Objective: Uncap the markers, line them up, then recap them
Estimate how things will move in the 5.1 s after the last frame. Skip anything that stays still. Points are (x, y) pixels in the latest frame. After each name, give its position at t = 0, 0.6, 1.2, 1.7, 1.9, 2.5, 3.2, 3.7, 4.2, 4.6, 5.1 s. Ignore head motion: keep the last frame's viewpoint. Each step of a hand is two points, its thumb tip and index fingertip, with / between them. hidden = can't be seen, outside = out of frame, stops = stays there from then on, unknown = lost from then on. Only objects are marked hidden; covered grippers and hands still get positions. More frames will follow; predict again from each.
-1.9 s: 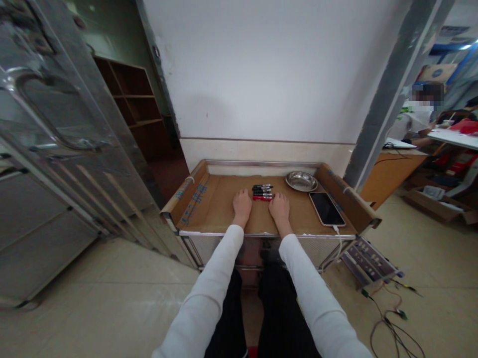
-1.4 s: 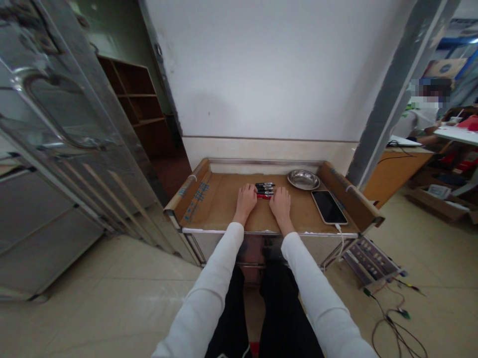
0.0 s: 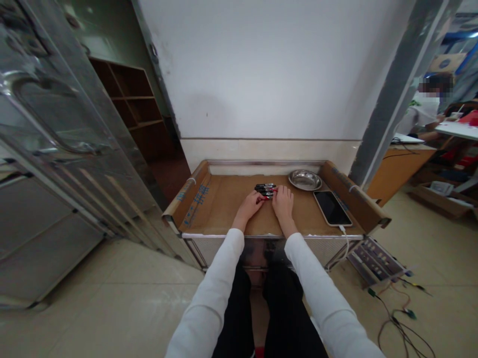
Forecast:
red marker: (264, 197) (266, 197) (265, 197) (265, 197) (264, 195) (265, 193) (266, 190) (265, 190) (246, 189) stops
left hand: (263, 201)/(264, 201) (263, 191)/(264, 189) (262, 190)/(264, 189) (261, 190)/(264, 190) (262, 191)/(264, 190) (261, 195)/(266, 190) (262, 192)/(263, 190) (261, 193)/(263, 190) (249, 191)/(252, 189) (244, 193)/(247, 191) (245, 193)/(248, 191)
right hand: (277, 193)/(276, 191) (274, 191)/(273, 190) (272, 191)/(270, 190) (272, 191)/(269, 191) (270, 193)/(266, 192) (270, 192)/(269, 191) (279, 189)/(277, 189) (275, 191)/(272, 186) (272, 198)/(265, 195) (273, 198)/(268, 196) (272, 198)/(269, 197)

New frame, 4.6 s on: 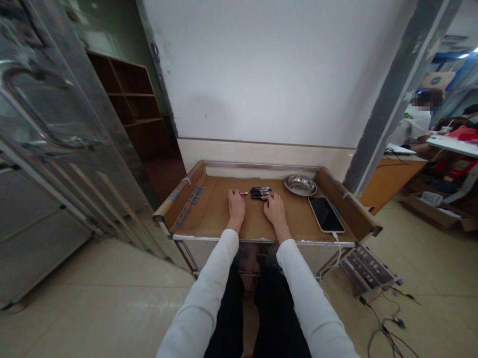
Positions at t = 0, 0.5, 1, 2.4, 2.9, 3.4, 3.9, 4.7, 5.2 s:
black marker: (260, 197) (260, 197) (261, 198) (260, 198) (261, 197) (260, 197) (260, 196) (259, 194) (242, 191)
left hand: (239, 196)/(243, 194) (241, 196)/(243, 194) (252, 205)/(260, 202) (257, 197)/(261, 196) (258, 197)/(260, 196) (259, 198)/(258, 199) (260, 200)/(264, 194) (258, 198)/(258, 196) (247, 193)/(246, 192)

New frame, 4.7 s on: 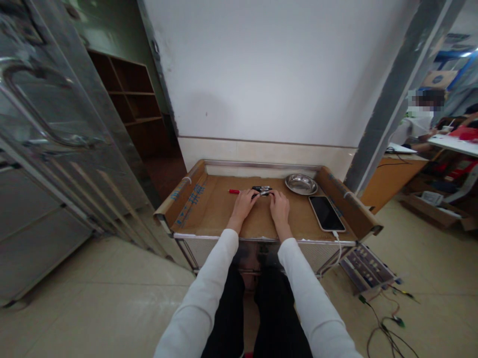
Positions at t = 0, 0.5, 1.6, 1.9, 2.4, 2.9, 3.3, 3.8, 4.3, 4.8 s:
black marker: (260, 193) (243, 190) (236, 195) stops
left hand: (259, 197)/(259, 195) (248, 192)/(247, 191) (250, 196)/(254, 193) (257, 199)/(260, 196) (259, 199)/(259, 197) (259, 199)/(261, 198) (258, 197)/(260, 197) (260, 198)/(263, 196) (261, 200)/(265, 191) (263, 203)/(262, 198)
right hand: (272, 195)/(269, 193) (269, 200)/(264, 190) (270, 202)/(267, 197) (269, 201)/(267, 196) (267, 200)/(266, 199) (267, 198)/(266, 197) (268, 197)/(266, 196) (264, 199)/(261, 198) (269, 197)/(265, 195) (272, 198)/(267, 195)

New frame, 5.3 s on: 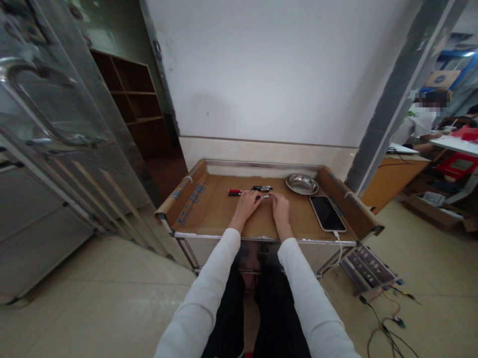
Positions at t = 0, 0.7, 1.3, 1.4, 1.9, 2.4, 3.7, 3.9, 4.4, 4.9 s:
black marker: (261, 197) (254, 192) (238, 196) stops
black marker: (261, 189) (261, 189) (261, 189) (261, 189) (261, 189) (261, 189) (265, 189) (265, 190) (267, 198) (267, 193)
left hand: (262, 199)/(260, 197) (257, 193)/(257, 190) (241, 198)/(241, 195) (242, 198)/(241, 195) (250, 197)/(252, 195) (254, 194)/(257, 192) (263, 196)/(266, 186) (263, 197)/(264, 188) (266, 200)/(267, 198) (265, 196)/(266, 194)
right hand: (273, 196)/(268, 193) (266, 200)/(264, 182) (261, 201)/(260, 190) (261, 201)/(259, 190) (263, 200)/(261, 192) (269, 198)/(268, 192) (271, 196)/(270, 193) (272, 195)/(272, 192) (276, 195)/(274, 192) (277, 194)/(275, 191)

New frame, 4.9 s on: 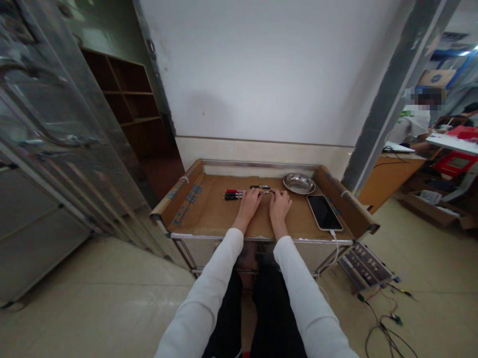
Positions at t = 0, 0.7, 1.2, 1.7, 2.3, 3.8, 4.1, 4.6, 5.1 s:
black marker: (264, 193) (254, 190) (235, 198) stops
left hand: (261, 196)/(262, 194) (256, 194)/(258, 188) (238, 198)/(239, 196) (240, 201)/(238, 198) (256, 202)/(258, 199) unknown
right hand: (274, 194)/(272, 191) (265, 197)/(260, 183) (268, 198)/(266, 191) (267, 200)/(266, 196) (270, 198)/(270, 187) (265, 197)/(264, 195) (269, 194)/(267, 192) stops

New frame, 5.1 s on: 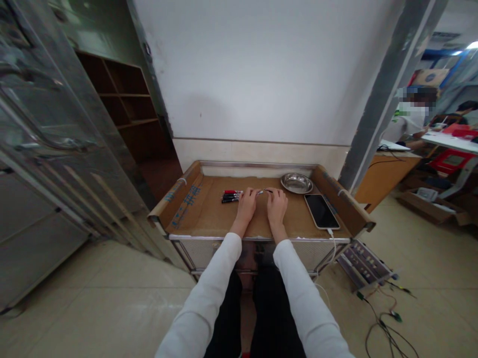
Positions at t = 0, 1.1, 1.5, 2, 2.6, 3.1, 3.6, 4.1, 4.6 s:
black marker: (260, 192) (233, 200) stops
left hand: (257, 196)/(260, 191) (236, 198)/(235, 196) (237, 202)/(234, 200) (240, 203)/(235, 199) (247, 201)/(247, 197) (256, 199)/(261, 197) stops
right hand: (270, 193)/(267, 190) (263, 202)/(261, 187) stops

